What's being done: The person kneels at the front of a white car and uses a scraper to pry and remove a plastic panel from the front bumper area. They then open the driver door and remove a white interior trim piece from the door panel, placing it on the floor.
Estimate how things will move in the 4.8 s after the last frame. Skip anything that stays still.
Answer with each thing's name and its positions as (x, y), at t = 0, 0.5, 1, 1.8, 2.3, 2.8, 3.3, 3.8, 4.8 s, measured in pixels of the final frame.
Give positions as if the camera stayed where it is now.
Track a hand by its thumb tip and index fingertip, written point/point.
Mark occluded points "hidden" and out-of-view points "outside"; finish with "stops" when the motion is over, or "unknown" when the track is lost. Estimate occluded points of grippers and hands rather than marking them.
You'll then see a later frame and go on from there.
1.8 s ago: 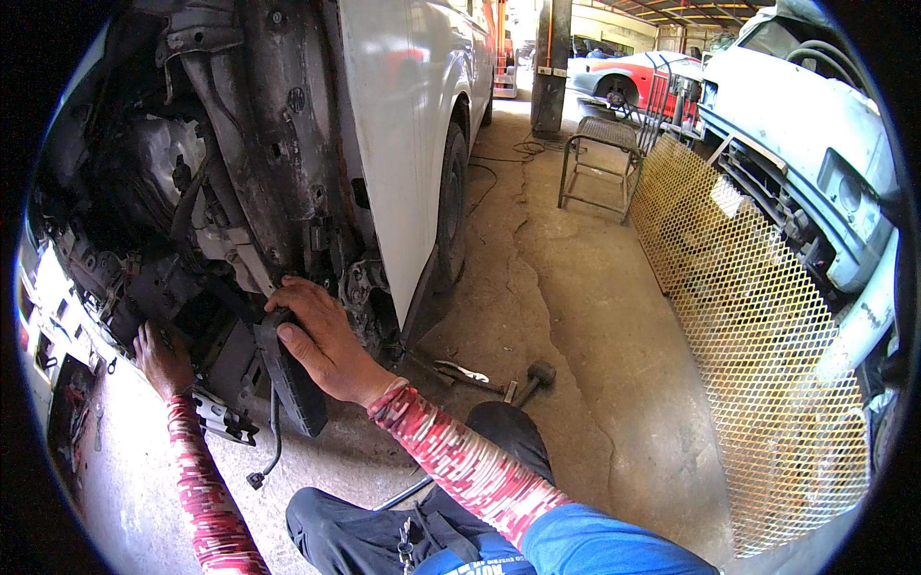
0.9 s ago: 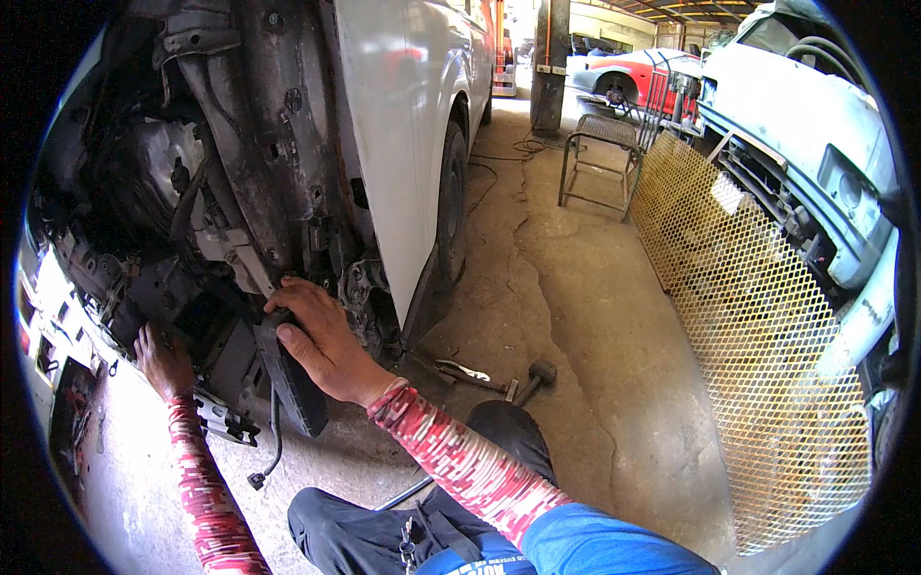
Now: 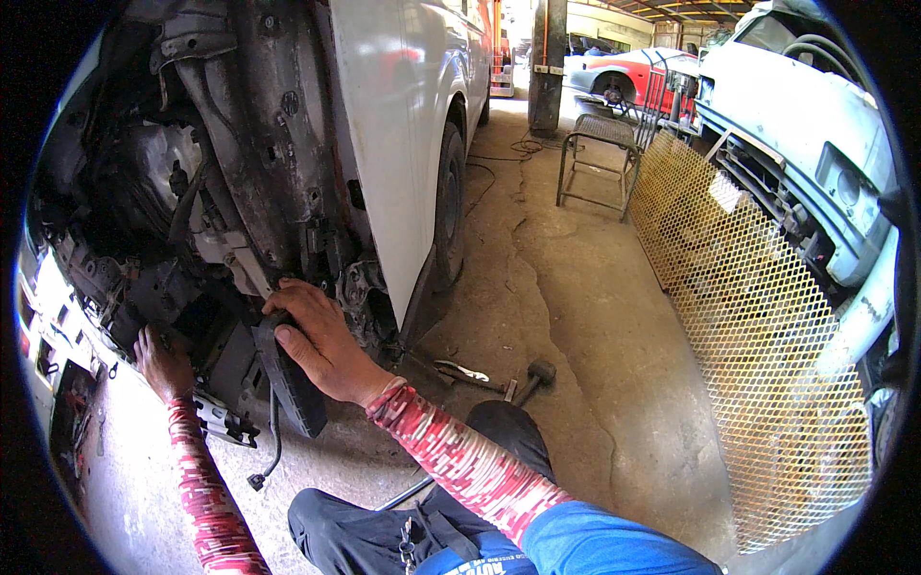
left hand: (166, 340)/(149, 325) (165, 340)/(147, 324) (165, 338)/(153, 326) (182, 337)/(168, 328) (186, 341)/(169, 329) (185, 340)/(169, 330) (186, 342)/(167, 326) (185, 338)/(166, 324) (179, 336)/(166, 325)
right hand: (278, 335)/(271, 307) (279, 335)/(271, 306) (282, 335)/(274, 308) (296, 324)/(286, 302) (298, 323)/(287, 300) (303, 324)/(292, 300) (302, 330)/(299, 299) (301, 327)/(303, 287) (163, 133)/(163, 85)

